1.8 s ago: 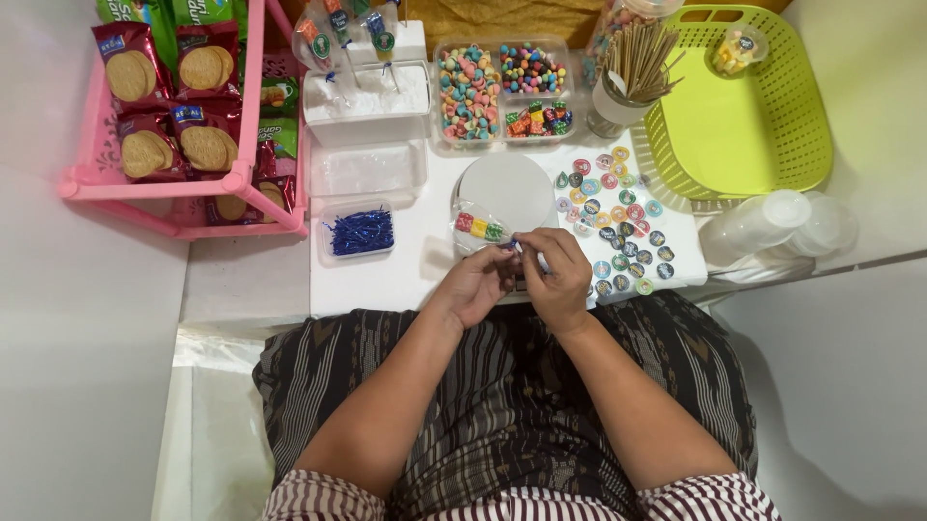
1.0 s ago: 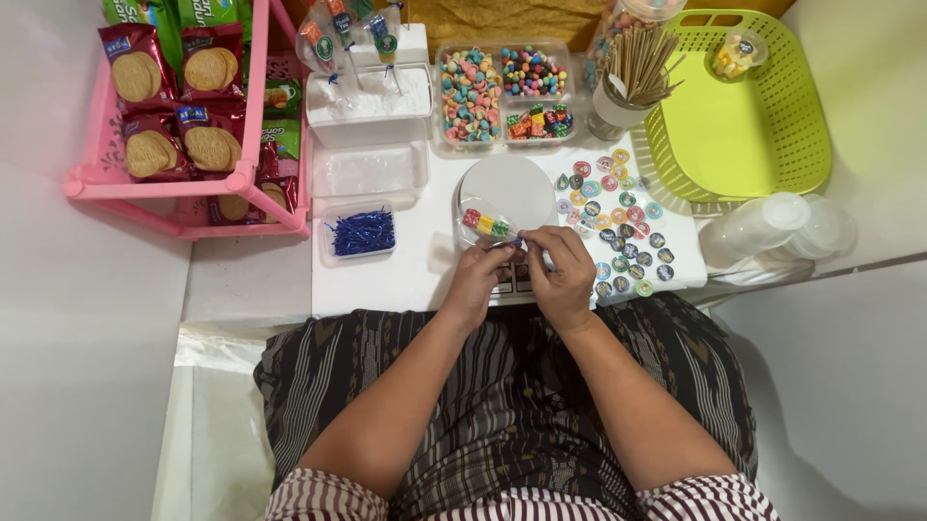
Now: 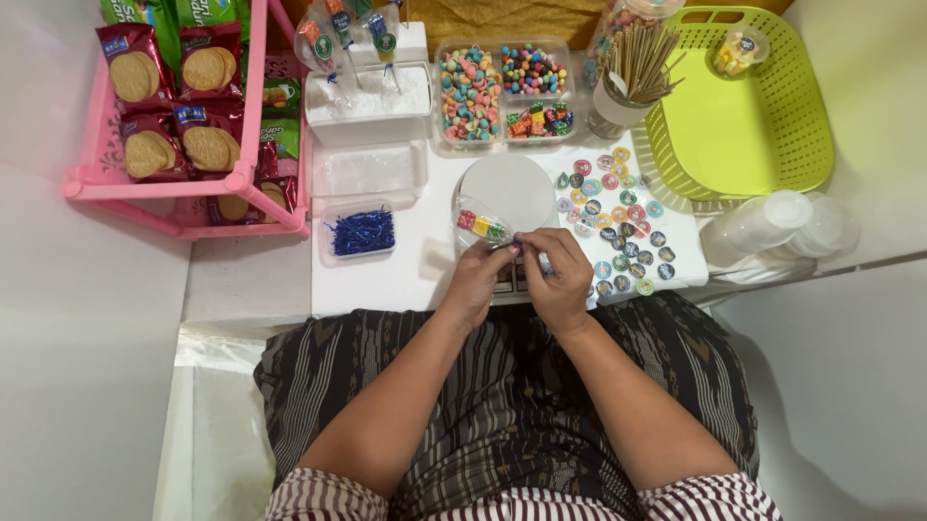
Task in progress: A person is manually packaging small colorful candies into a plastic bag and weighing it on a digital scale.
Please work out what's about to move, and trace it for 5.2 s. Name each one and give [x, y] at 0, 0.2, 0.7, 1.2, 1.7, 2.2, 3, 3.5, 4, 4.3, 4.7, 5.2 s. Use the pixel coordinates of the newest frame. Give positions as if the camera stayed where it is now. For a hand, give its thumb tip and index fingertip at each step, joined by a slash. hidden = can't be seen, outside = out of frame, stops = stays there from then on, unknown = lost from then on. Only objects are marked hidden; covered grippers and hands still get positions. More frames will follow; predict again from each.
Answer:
left hand: [521, 249]/[516, 238] [517, 247]/[511, 240] [524, 248]/[518, 241] [519, 243]/[520, 249] [516, 244]/[519, 248] [515, 252]/[506, 251] [503, 248]/[513, 251] [500, 253]/[510, 254] [500, 252]/[510, 254] [501, 250]/[510, 252] [509, 249]/[519, 255] [500, 246]/[512, 250]

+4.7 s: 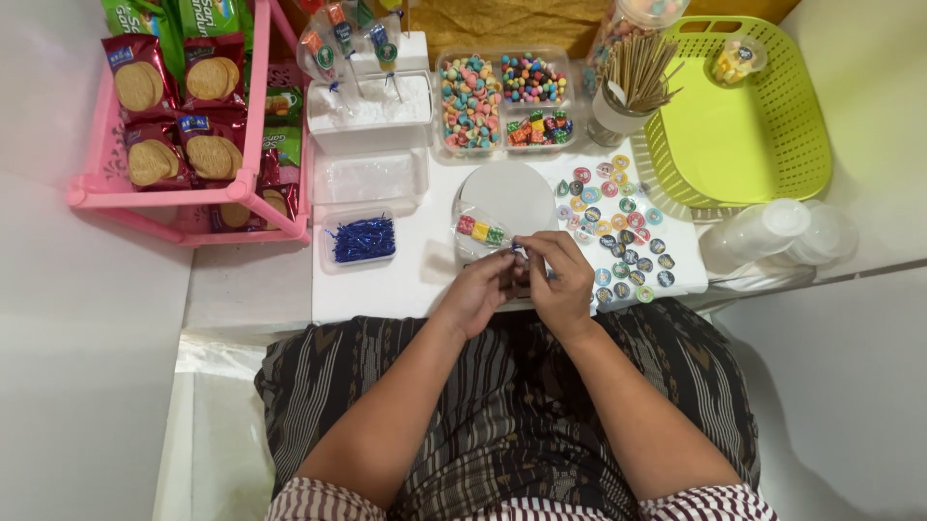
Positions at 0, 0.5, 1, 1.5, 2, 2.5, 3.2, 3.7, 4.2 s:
blue twist tie: [516, 249] [509, 254] [509, 252] [507, 257] [514, 245] [515, 247] [501, 239] [498, 244] [501, 246]
left hand: [510, 253]/[520, 259] [501, 250]/[514, 254] [500, 249]/[510, 251] [498, 256]/[507, 257] [510, 248]/[506, 247] [514, 249]/[512, 248] [494, 237]/[485, 230] [514, 260]/[497, 219] [508, 260]/[494, 229]
right hand: [535, 245]/[516, 239] [527, 248]/[509, 246] [526, 247]/[509, 245] [524, 252]/[505, 252] [532, 244]/[513, 241] [530, 245]/[513, 240] [533, 242]/[517, 235] [517, 264]/[517, 254] [511, 268]/[511, 253]

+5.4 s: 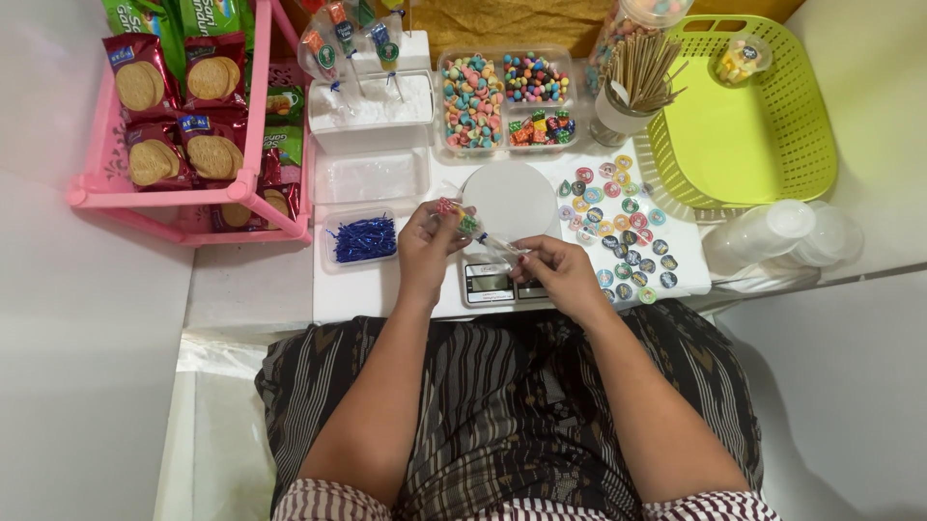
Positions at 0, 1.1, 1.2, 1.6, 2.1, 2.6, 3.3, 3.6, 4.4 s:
candy skewer in clear plastic bag: [465, 223] [458, 219] [459, 218] [468, 219] [475, 219] [483, 219] [482, 220] [487, 223] [497, 213]
blue twist tie: [481, 237] [477, 234] [478, 231] [489, 228] [498, 227] [505, 226] [504, 229] [506, 235] [515, 226]
left hand: [455, 211]/[454, 205] [413, 200]/[442, 190] [412, 201]/[442, 189] [448, 215]/[450, 196] [447, 217]/[453, 201] [456, 215]/[457, 199] [471, 229]/[457, 194] [478, 235]/[464, 194] [577, 229]/[618, 189]
right hand: [524, 259]/[514, 245] [530, 256]/[516, 237] [533, 255]/[519, 234] [545, 246]/[534, 225] [643, 207]/[628, 199] [603, 220]/[603, 209] stops

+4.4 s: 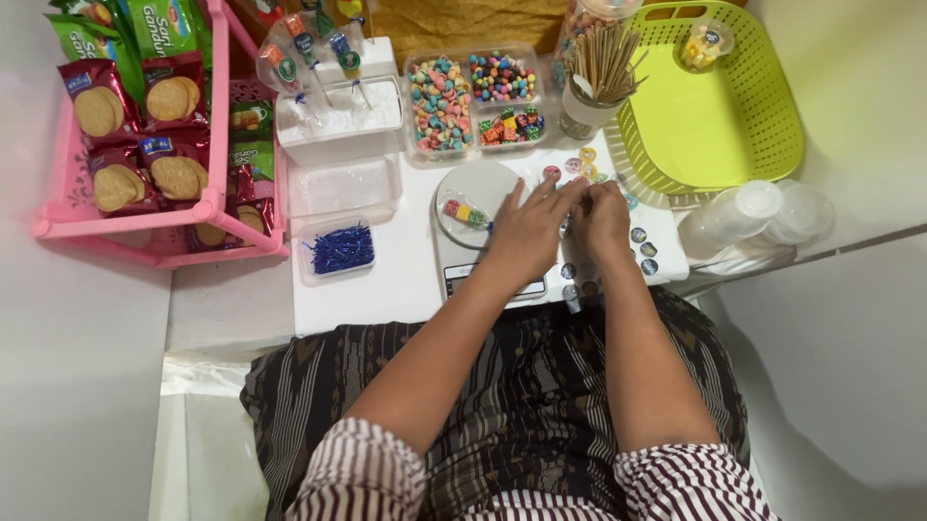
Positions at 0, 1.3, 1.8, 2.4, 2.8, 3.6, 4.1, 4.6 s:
candy skewer in clear plastic bag: [469, 216] [469, 216] [469, 216] [469, 216] [469, 216] [469, 216] [456, 208] [427, 225]
blue twist tie: [490, 226] [490, 226] [490, 226] [490, 226] [490, 226] [490, 226] [471, 226] [441, 246]
dark round sticker: hidden hidden hidden [580, 217] [607, 205] [560, 201] [485, 247] [463, 279]
left hand: [550, 222]/[587, 179] [550, 220]/[568, 166] [568, 213]/[568, 212] [561, 217]/[563, 217] [561, 219]/[568, 208] [476, 248]/[477, 232] [438, 243]/[435, 232] [430, 231]/[420, 221]
right hand: [576, 211]/[582, 205] [591, 223]/[586, 219] [596, 214]/[592, 209] [591, 221]/[585, 215] [615, 204]/[610, 197] [565, 208]/[556, 194] [494, 248]/[483, 247] [469, 283]/[458, 281]

